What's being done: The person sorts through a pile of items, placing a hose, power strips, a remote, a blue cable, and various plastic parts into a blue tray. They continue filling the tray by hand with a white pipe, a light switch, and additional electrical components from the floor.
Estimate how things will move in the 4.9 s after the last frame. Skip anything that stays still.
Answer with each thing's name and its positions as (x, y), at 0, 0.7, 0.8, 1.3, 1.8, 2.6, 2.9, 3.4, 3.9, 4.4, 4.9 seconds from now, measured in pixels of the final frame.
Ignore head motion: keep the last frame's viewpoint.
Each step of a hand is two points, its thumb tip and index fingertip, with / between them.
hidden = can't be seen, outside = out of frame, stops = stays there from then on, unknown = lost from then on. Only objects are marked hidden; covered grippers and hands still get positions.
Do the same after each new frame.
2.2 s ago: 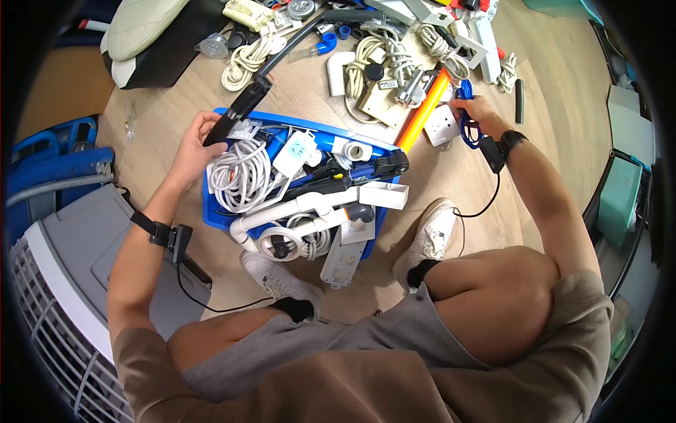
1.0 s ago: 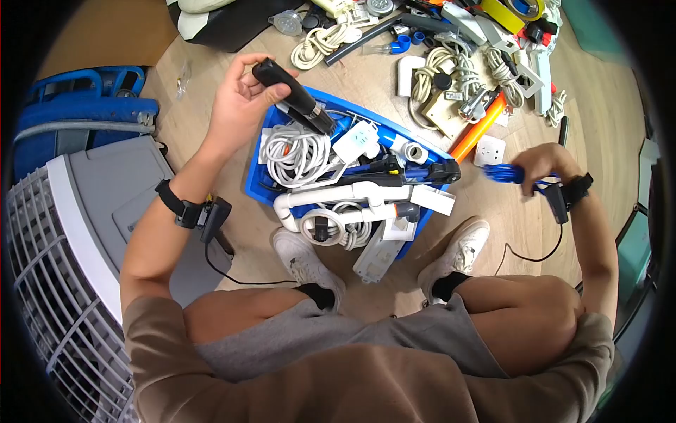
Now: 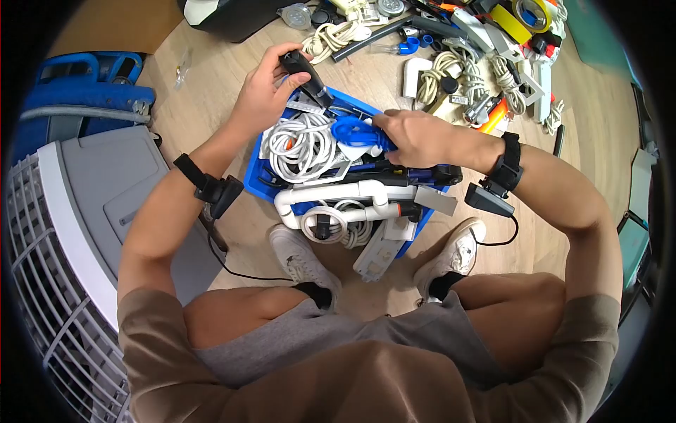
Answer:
black long-nosed handheld tool: (307, 80) (287, 99) (298, 102) (300, 112) stops
bundled blue cable: (362, 134) (371, 137) (356, 108) stops
blue pipe elbow: (409, 45) (409, 45) (409, 45) (409, 45) (399, 56) (407, 23) (413, 26) (322, 138) (300, 160) (284, 176) (272, 189)
dark grey remote-like bar: (435, 26) (435, 26) (435, 26) (435, 26) (435, 26) (407, 15) (413, 15) (298, 115) (285, 135) (275, 151) (266, 165)
left hand: (305, 74)/(299, 46) (294, 102)/(294, 79) (306, 109)/(307, 88) (316, 143)/(316, 94) (313, 142)/(313, 95) (312, 143)/(311, 95) (291, 121)/(287, 88) (242, 95)/(253, 102) (253, 179)/(250, 180) (251, 189)/(250, 187) (262, 184)/(265, 175)
right hand: (392, 155)/(380, 125) (346, 127)/(346, 117) (352, 93)/(357, 85) (407, 50)/(399, 34) (401, 63)/(396, 48) (407, 30)/(410, 2) (411, 33)/(411, 5) (324, 148)/(287, 112) (268, 211)/(267, 190) (271, 205)/(265, 183) (271, 183)/(263, 150)

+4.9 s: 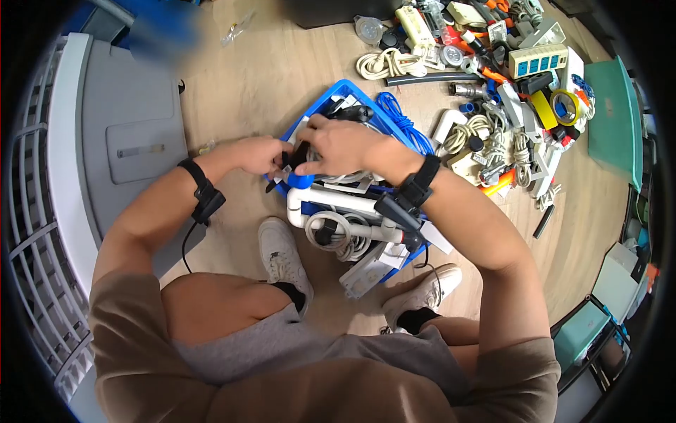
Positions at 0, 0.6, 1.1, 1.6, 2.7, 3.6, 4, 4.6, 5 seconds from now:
bundled blue cable: (402, 124) (402, 124) (402, 124) (402, 124) (396, 194) (400, 202) stops
coiled white cord: (340, 161) (344, 137) (349, 135) (339, 151) (359, 158) stops
blue pipe elbow: (300, 180) (297, 159) (288, 158) (283, 169) stops
slim black handled tool: (274, 183) (284, 193) (262, 122) (258, 161) (272, 160) hidden hidden hidden hidden
chrome angle valve: hidden hidden hidden hidden (501, 173) (490, 173) (482, 166) (396, 159) (392, 146)
left hand: (280, 172)/(285, 164) (284, 159)/(295, 149) (265, 127)/(271, 127) (268, 165)/(254, 156) (336, 113)/(361, 98) (399, 145)/(405, 123) (402, 152)/(412, 132) (371, 149)/(357, 143) (371, 146)/(372, 130)
right hand: (303, 174)/(303, 139) (307, 166)/(297, 143) (297, 163)/(291, 148) (365, 165)/(363, 160) (402, 213)/(411, 193) (488, 181)/(489, 165) (483, 162)/(483, 142) (401, 165)/(396, 153) (443, 109)/(444, 98)

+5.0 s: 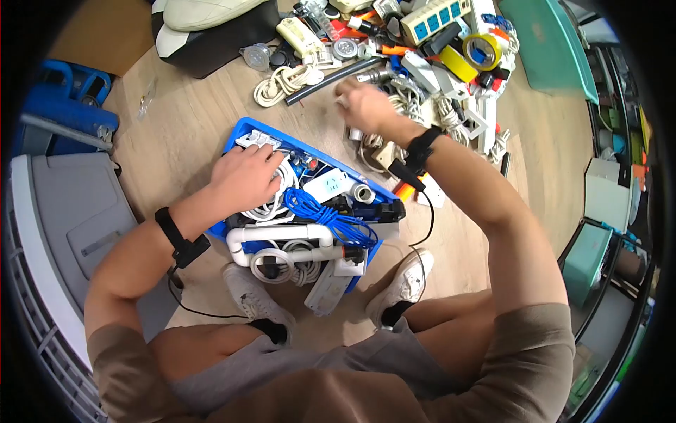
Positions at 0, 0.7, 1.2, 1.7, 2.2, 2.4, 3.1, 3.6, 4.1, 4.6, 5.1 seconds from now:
round grey plastic fitting: (344, 49) (344, 49) (348, 50) (276, 141) (275, 149) stops
black pipe with white end: (364, 26) (364, 26) (364, 26) (364, 26) (364, 26) (364, 26) (363, 50) (324, 66) (329, 46) (244, 90) (300, 129)
white light switch plate: hidden hidden (318, 57) (318, 57) (318, 57) (318, 57) (318, 57) (320, 60) (322, 63) (215, 119) (192, 133)
left hand: (276, 177)/(273, 161) (274, 180)/(275, 163) (275, 179)/(275, 162) (246, 134)/(247, 122) (239, 150)/(246, 139) (240, 147)/(245, 139) (237, 143)/(241, 140) (237, 143)/(241, 140) (238, 141)/(242, 140) (241, 126)/(248, 101) (207, 146)/(206, 123)
right hand: (342, 108)/(340, 97) (333, 89)/(330, 46) (346, 52)/(336, 39) (284, 145)/(267, 134) (295, 184)/(292, 150) (288, 186)/(296, 154) (367, 59)/(363, 38) (324, 72)/(322, 53) (329, 57)/(329, 38) (230, 120)/(235, 97) (289, 133)/(294, 117)

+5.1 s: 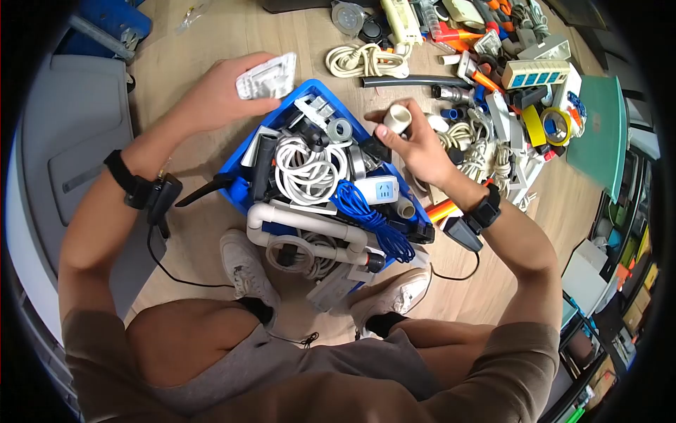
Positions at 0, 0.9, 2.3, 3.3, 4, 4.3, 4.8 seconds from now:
black pipe with white end: (391, 129) (339, 261) (353, 262) stops
white light switch plate: (266, 78) (259, 177) (258, 170) (254, 166) stops
cream power strip with coiled cord: (401, 19) hidden (400, 13) (427, 116) (360, 139) stops
chrome faucet handle: hidden hidden (416, 1) (394, 81) (337, 235) (331, 243) (331, 243)
clear plastic tube piece: hidden hidden hidden hidden hidden (414, 215) (385, 187)
left hand: (274, 102)/(280, 70) (243, 174)/(263, 151) (282, 144)/(265, 111) (282, 116)/(281, 93) (301, 99)/(304, 94) (290, 107)/(289, 104) (282, 110)/(285, 108)
right hand: (377, 128)/(384, 110) (341, 278)/(347, 261) (385, 28)/outside (424, 150)/(430, 106) (390, 258)/(367, 251) (441, 241)/(434, 229) (399, 212)/(399, 201)

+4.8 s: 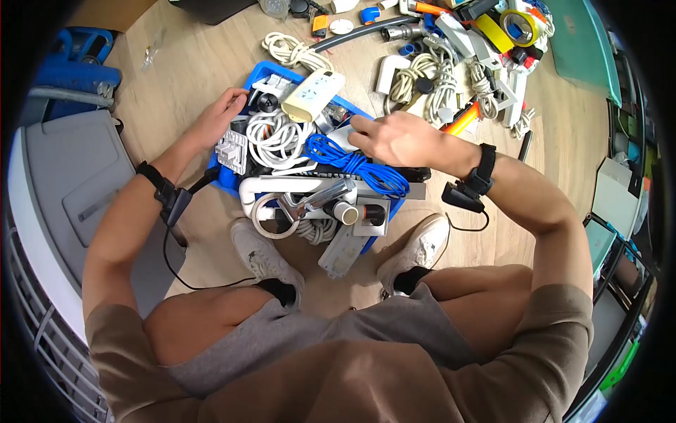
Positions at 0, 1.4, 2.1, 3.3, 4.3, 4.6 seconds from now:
round motor wired to orange capacitor and black knob: (275, 6) (275, 6) (275, 4) (275, 7) (265, 163) (274, 177)
left hand: (242, 96)/(248, 95) (248, 83)/(251, 75) (238, 92)/(236, 83) (232, 93)/(230, 87) (260, 155)/(268, 147) (263, 169)/(282, 138)
right hand: (370, 146)/(366, 135) (312, 39)/(312, 15) (315, 19)/outside (314, 18)/outside (331, 191)/(302, 170) (324, 214)/(292, 170)

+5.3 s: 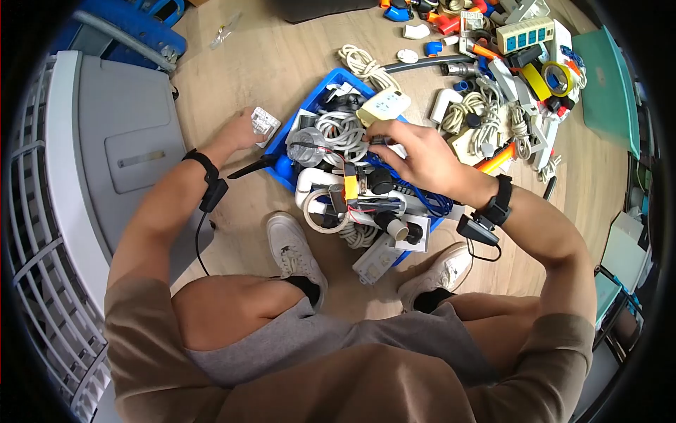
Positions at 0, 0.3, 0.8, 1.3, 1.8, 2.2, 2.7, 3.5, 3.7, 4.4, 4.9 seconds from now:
black long-nosed handheld tool: (344, 104) (344, 104) (344, 104) (344, 104) (344, 104) (344, 104) (344, 104) (358, 90) (367, 96) stops
white light switch plate: (264, 125) (263, 122) (306, 101) (316, 101) (315, 104) (310, 110) (304, 100) (327, 103) stops
small white oval cap: (407, 56) (407, 56) (407, 56) (407, 56) (404, 56) (374, 60) hidden hidden hidden hidden hidden
small blue pipe elbow: (433, 48) (433, 48) (433, 48) hidden hidden hidden (419, 50) stops
left hand: (264, 137)/(251, 111) (258, 136)/(248, 115) (298, 113)/(302, 88) (305, 119)/(309, 100) (307, 126)/(317, 99) (293, 124)/(313, 104) (293, 113)/(303, 101) (312, 106)/(322, 97) (301, 97)/(306, 85) (320, 104)/(323, 76) (333, 65)/(334, 48)
right hand: (378, 150)/(375, 137) (367, 150)/(343, 142) (347, 145)/(344, 138) (417, 56)/(423, 31) (397, 62)/(403, 48) (381, 59)/(379, 54) (387, 68)/(395, 53) (361, 95)/(345, 78) (385, 69)/(365, 56) (415, 99)/(414, 85) (463, 186)/(461, 176)

